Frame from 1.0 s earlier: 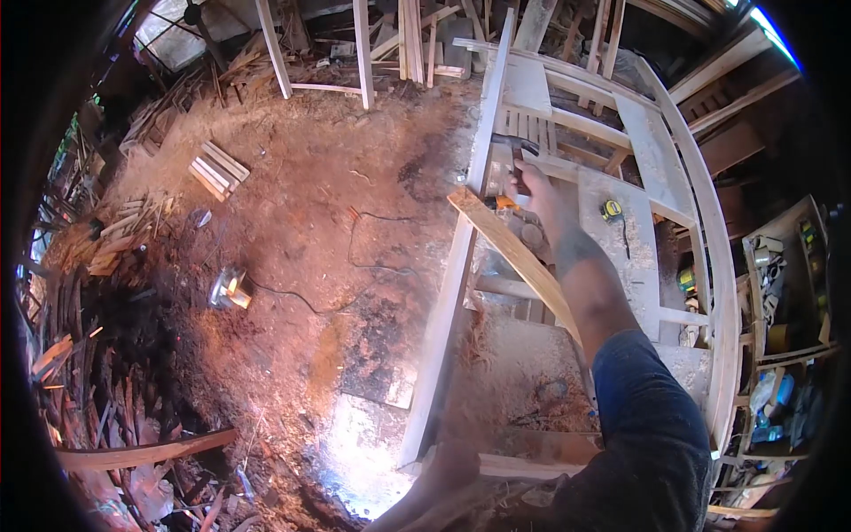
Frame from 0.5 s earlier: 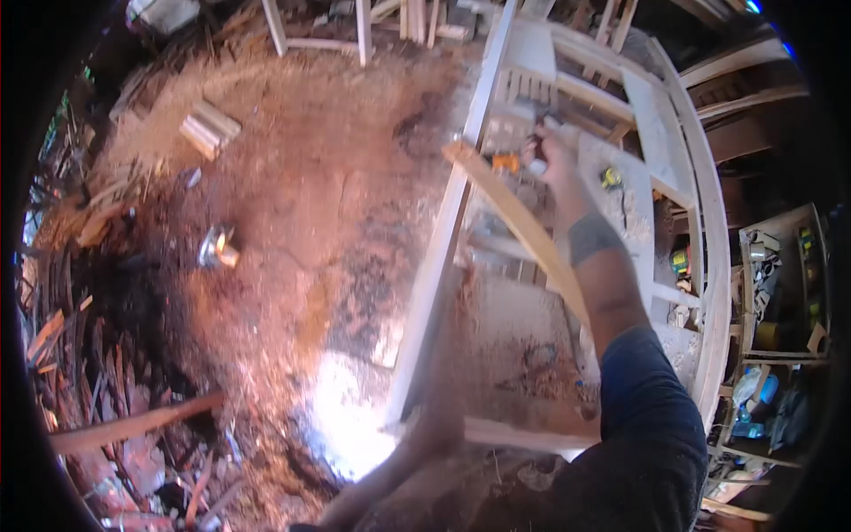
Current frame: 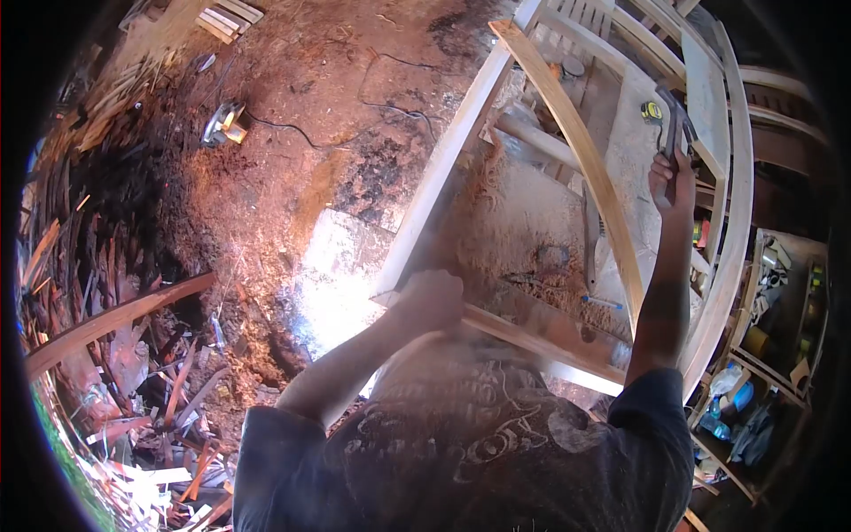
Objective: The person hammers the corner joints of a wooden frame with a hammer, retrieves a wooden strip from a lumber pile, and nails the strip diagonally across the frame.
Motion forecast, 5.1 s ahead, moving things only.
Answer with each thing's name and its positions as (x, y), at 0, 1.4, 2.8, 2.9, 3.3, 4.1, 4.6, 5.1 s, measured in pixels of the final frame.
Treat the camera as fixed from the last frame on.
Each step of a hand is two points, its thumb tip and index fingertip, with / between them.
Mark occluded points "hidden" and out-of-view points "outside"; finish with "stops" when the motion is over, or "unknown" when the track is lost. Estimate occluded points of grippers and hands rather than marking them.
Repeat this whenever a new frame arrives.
claw hammer with wooden handle: (670, 144) (699, 241) outside outside outside (597, 1) outside (633, 205)
metal try square with dark stock: hidden (431, 289) (431, 289) (431, 289) (431, 289) (431, 289) (427, 267) (423, 243)
left hand: (450, 308)/(443, 306) (470, 133)/(470, 135) (581, 111)/(576, 106) (581, 110)/(575, 105) (584, 101)/(581, 97) (540, 187)/(546, 174) (444, 297)/(443, 295) (436, 308)/(431, 308)
right hand: (676, 145)/(665, 152) (667, 271)/(663, 271) (562, 43)/(578, 44) outside (588, 30)/(601, 34) (592, 50)/(604, 51) (567, 46)/(591, 51) (597, 240)/(598, 251)

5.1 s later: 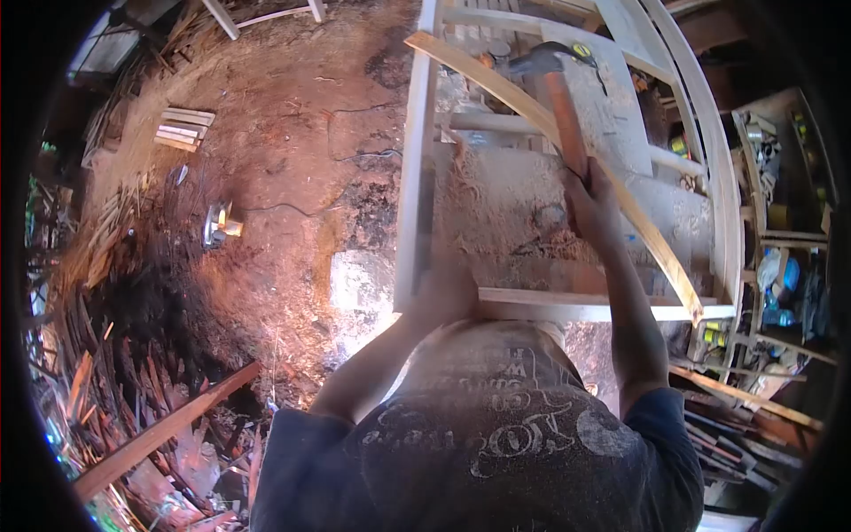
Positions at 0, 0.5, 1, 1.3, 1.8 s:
claw hammer with wooden handle: (564, 120) (615, 172) (658, 152) (655, 159) (673, 167)
metal try square with dark stock: (425, 246) (424, 250) (434, 235) (549, 197) (683, 199)
left hand: (460, 299)/(455, 301) (467, 283)/(462, 282) (480, 282)/(469, 285) (584, 263)/(571, 265) (692, 206)/(681, 198)
right hand: (564, 172)/(572, 182) (604, 213)/(606, 219) (657, 181)/(663, 174) (656, 180)/(661, 169) (692, 270)/(692, 264)

